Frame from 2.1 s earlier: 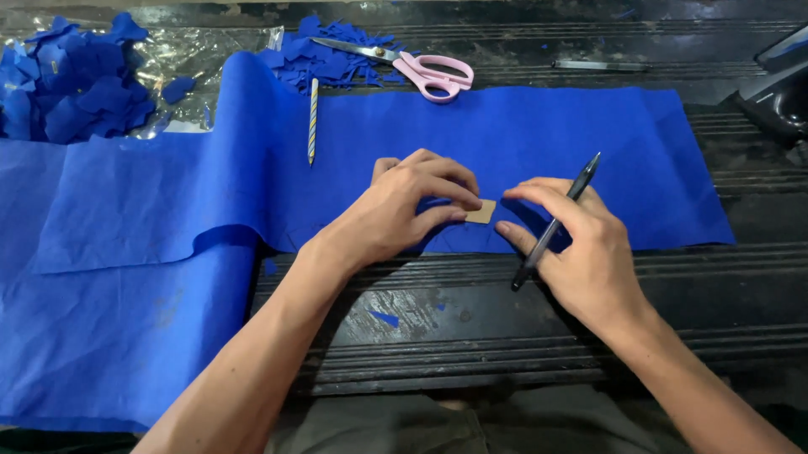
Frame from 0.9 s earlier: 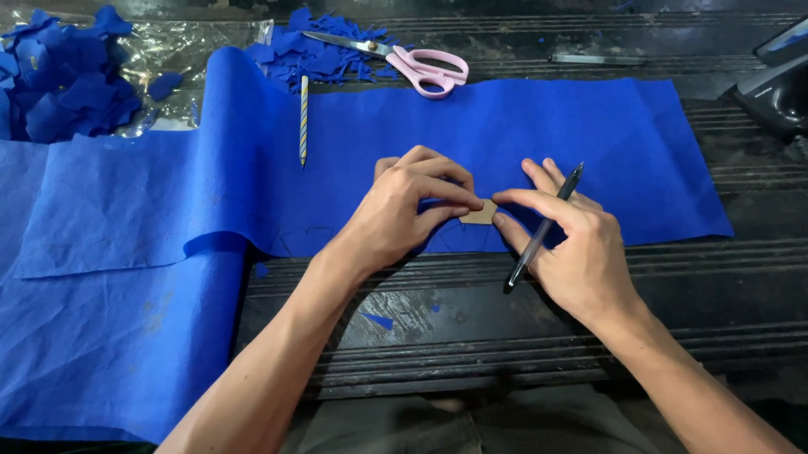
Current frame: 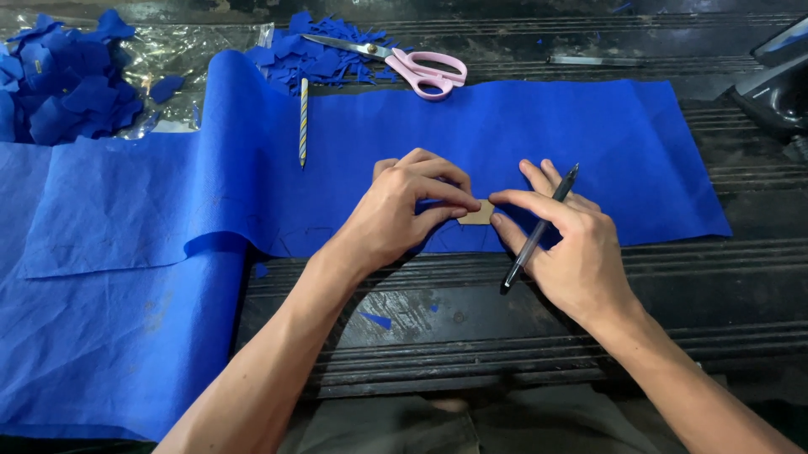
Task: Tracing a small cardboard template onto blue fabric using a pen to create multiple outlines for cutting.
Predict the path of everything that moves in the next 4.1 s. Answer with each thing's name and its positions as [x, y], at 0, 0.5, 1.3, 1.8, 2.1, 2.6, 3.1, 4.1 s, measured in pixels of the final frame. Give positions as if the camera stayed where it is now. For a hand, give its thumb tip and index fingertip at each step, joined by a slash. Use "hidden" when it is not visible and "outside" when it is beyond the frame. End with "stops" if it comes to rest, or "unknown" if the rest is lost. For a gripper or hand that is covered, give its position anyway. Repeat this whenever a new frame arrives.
black and silver pen: [540, 228] [541, 228] [597, 232] [594, 245] [580, 240] [547, 248] stops
left hand: [467, 211]/[479, 212] [467, 210]/[478, 212] [477, 225]/[469, 215] stops
right hand: [496, 223]/[495, 198] [496, 224]/[495, 199] [569, 183]/[538, 165] [551, 212]/[514, 222] [499, 233]/[505, 222] [478, 234]/[487, 235] [481, 228]/[493, 225] [478, 229]/[490, 222]

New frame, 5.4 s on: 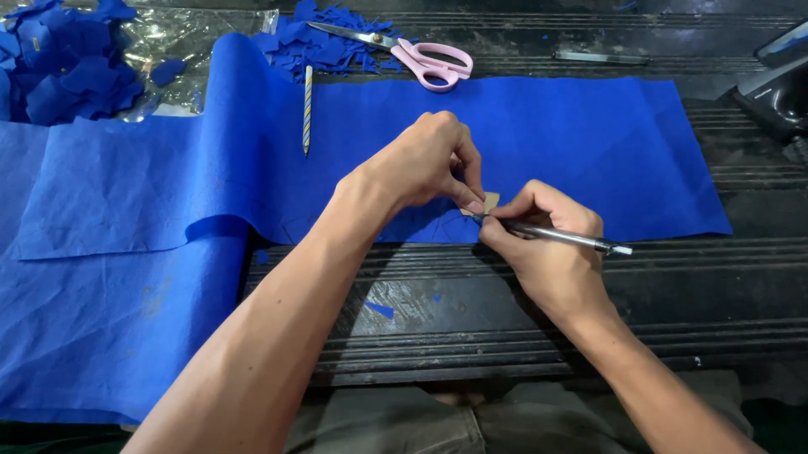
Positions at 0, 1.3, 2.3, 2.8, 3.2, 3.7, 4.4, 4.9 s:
small cardboard template: [482, 204] [483, 207] [482, 208] [480, 203] [454, 194] stops
black and silver pen: [554, 235] [566, 247] [558, 245] [621, 241] [588, 215] [573, 208] [571, 212] [576, 215]
left hand: [480, 211]/[481, 195] [480, 210]/[484, 193] [480, 212]/[483, 192] [473, 209]/[474, 197] [447, 214]/[441, 208] [445, 210]/[447, 201] stops
right hand: [491, 218]/[499, 216] [505, 220]/[516, 224] [498, 220]/[510, 225] [561, 205]/[564, 207] [509, 208]/[522, 193] [490, 214]/[507, 203] [492, 219]/[508, 211] [492, 216]/[511, 211]

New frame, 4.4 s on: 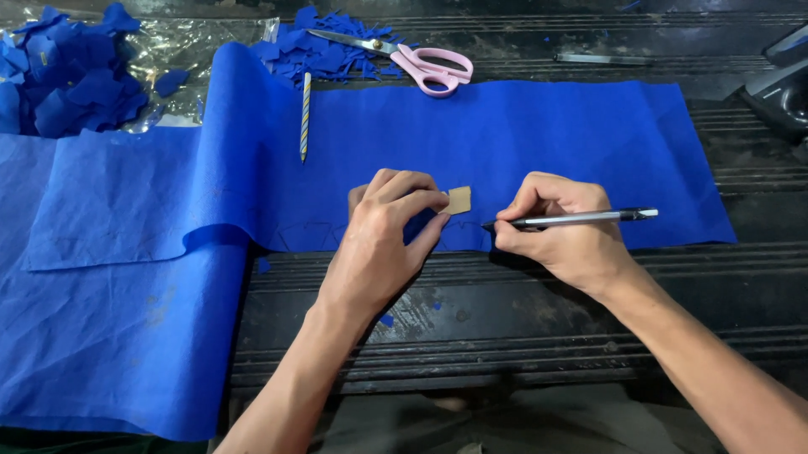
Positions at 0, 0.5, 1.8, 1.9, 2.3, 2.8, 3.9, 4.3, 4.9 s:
black and silver pen: [571, 219] [576, 222] [577, 226] [575, 229] [577, 231] [577, 239] [583, 236] [574, 251] [579, 243]
left hand: [445, 217]/[448, 209] [445, 215]/[447, 208] [445, 217]/[447, 210] [443, 219]/[447, 210] [445, 219]/[447, 212] [444, 214]/[446, 207] [459, 234]/[441, 208] [458, 235]/[440, 209] [455, 227]/[441, 210]
right hand: [491, 227]/[507, 218] [491, 223]/[510, 218] [497, 225]/[516, 224] [494, 231]/[515, 228] [497, 233]/[516, 229] [483, 250]/[502, 244] [495, 233]/[513, 223] [484, 248]/[503, 242] [487, 233]/[506, 229]

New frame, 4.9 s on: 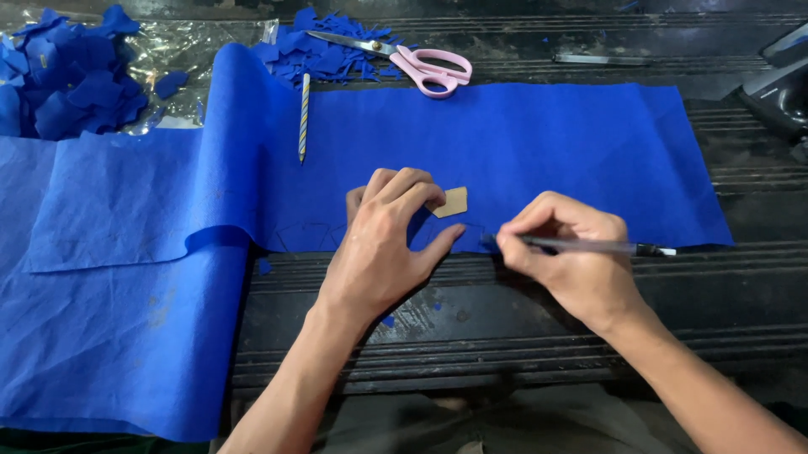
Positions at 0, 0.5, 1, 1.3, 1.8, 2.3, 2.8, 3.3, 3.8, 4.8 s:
small cardboard template: [449, 202] [450, 202] [432, 206] [421, 206] [421, 204] [485, 236] stops
black and silver pen: [579, 246] [571, 247] [562, 249] [566, 249] [565, 249] [573, 243] [559, 240] [555, 240] [580, 228] [563, 237]
long strip of blue fabric: [486, 156] [486, 158] [468, 161] [458, 159] stops
left hand: [455, 230]/[442, 213] [443, 215]/[449, 202] [422, 217]/[430, 205] [408, 218]/[418, 202] [411, 214]/[417, 200] [480, 249]/[485, 206] [479, 249]/[475, 215] [479, 246]/[474, 230] stops
right hand: [487, 236]/[506, 232] [514, 256]/[508, 202] [503, 257]/[499, 211] [511, 254]/[499, 214] [510, 254]/[498, 212] [522, 247]/[508, 207] [500, 256]/[500, 221] [500, 254]/[498, 223] [516, 227]/[524, 211] [504, 254]/[501, 221]

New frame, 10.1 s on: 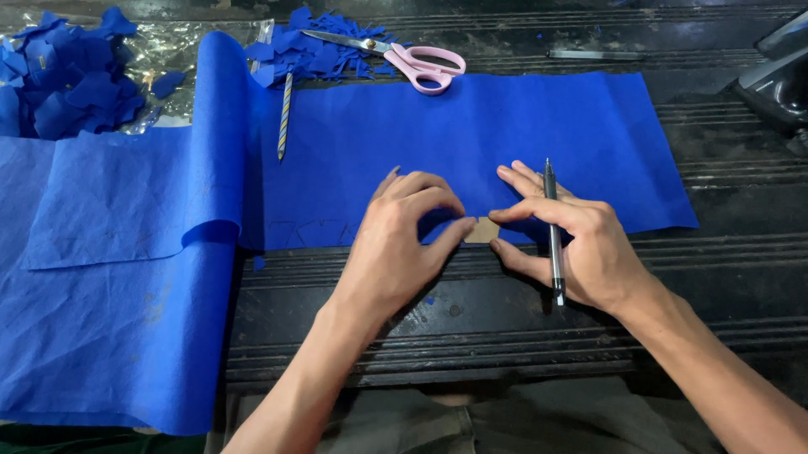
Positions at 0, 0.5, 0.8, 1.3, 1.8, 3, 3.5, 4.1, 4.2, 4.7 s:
black and silver pen: [554, 232] [565, 231] [625, 215] [599, 232] [592, 233] [586, 190] [587, 196] stops
left hand: [471, 221]/[464, 218] [477, 245]/[471, 225] [458, 229]/[461, 209] [468, 238]/[476, 225] [467, 238]/[473, 225] [461, 235]/[477, 226] [468, 242]/[472, 225] [465, 240]/[474, 224] [470, 246]/[473, 225] [467, 240]/[474, 225]
right hand: [496, 251]/[496, 218] [506, 230]/[496, 209] [607, 194]/[561, 184] [520, 230]/[522, 218] [518, 226]/[520, 226] [514, 215]/[515, 215] [517, 218]/[517, 222] stops

